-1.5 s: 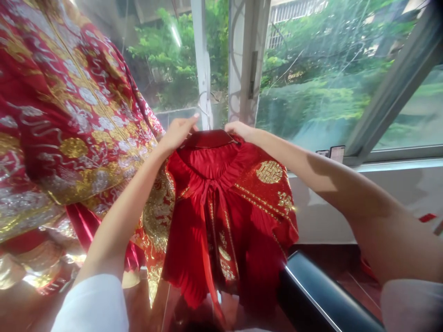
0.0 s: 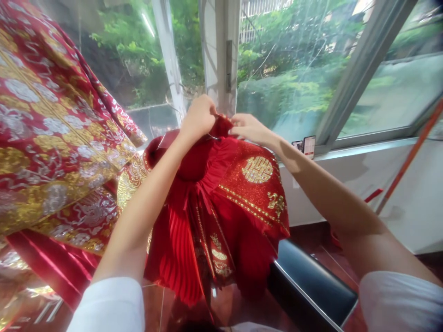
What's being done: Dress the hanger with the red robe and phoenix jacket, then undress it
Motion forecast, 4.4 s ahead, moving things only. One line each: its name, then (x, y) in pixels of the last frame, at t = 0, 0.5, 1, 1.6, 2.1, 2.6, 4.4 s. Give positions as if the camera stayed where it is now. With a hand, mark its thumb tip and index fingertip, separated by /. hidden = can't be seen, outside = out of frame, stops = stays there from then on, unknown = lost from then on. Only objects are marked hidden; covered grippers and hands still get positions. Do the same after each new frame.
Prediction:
red jacket with gold phoenix embroidery: (133, 182) (132, 183) (133, 183) (134, 185) (133, 183) hidden (221, 199)
left hand: (209, 118)/(216, 119) (206, 113)/(214, 114) (207, 108)/(215, 108) (207, 108)/(218, 108) (222, 110)/(228, 104) (245, 148)/(252, 142) (144, 128)/(143, 145)
right hand: (230, 130)/(230, 129) (234, 118)/(231, 125) (229, 129)/(234, 131) (247, 134)/(246, 122) (266, 126)/(261, 127) unknown

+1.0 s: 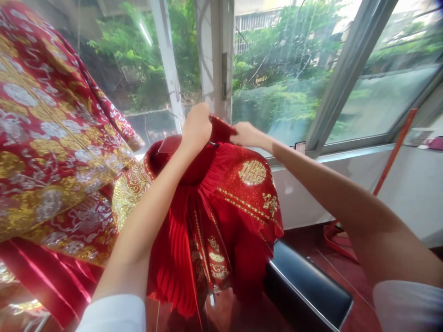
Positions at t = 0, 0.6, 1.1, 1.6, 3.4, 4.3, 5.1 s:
red jacket with gold phoenix embroidery: (132, 187) (133, 190) (132, 188) hidden (220, 202) (213, 204) (209, 211)
left hand: (206, 115)/(213, 115) (206, 115)/(216, 115) (220, 117)/(226, 112) (242, 153)/(248, 147) (145, 133)/(144, 150) (166, 186)/(137, 173) (194, 224)/(184, 226)
right hand: (226, 135)/(231, 137) (243, 139)/(242, 129) (261, 132)/(256, 133) unknown

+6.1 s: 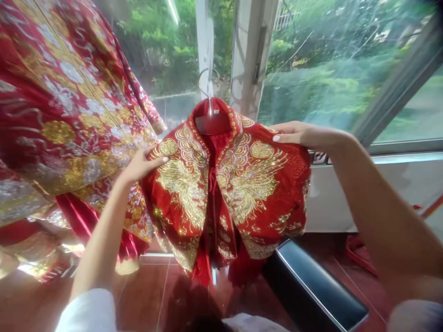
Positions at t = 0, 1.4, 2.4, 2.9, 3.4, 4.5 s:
red jacket with gold phoenix embroidery: (223, 189) (217, 188) (223, 172) (221, 174) (219, 170) (216, 174)
left hand: (166, 156)/(162, 153) (234, 271)/(240, 271) unknown
right hand: (266, 139)/(252, 142) (229, 234)/(229, 217) (249, 253)/(251, 250) (234, 272)/(237, 263) (234, 267)/(238, 259) (227, 268)/(231, 273)

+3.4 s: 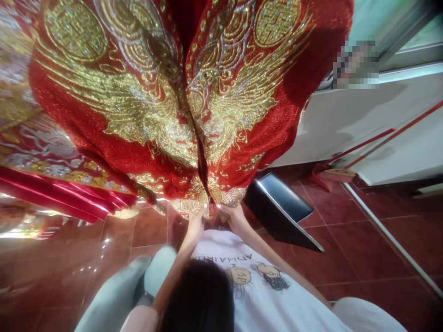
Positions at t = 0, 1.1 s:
right hand: (217, 206)/(222, 198) (212, 207)/(215, 210)

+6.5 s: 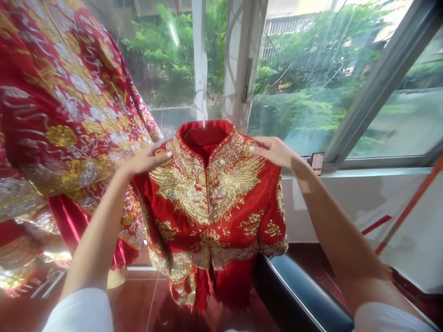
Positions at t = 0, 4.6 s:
red jacket with gold phoenix embroidery: (210, 198) (287, 289)
red pleated robe with gold trim: (218, 286) (209, 207)
right hand: (252, 146)/(248, 148) (256, 276)/(250, 276)

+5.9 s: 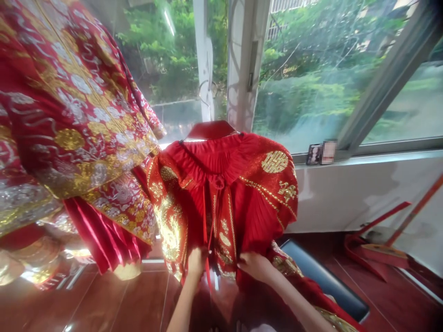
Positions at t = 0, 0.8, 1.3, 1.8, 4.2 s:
red pleated robe with gold trim: (221, 203) (223, 198) (219, 196) (220, 193) (219, 241)
left hand: (208, 249)/(209, 251) (211, 220)/(211, 217) (213, 212)/(214, 201) (204, 207)/(210, 208) (175, 196)/(172, 203)
right hand: (241, 262)/(241, 263) (222, 210)/(223, 212) (222, 217)/(217, 215) (215, 212)/(216, 218) (259, 178)/(261, 183)

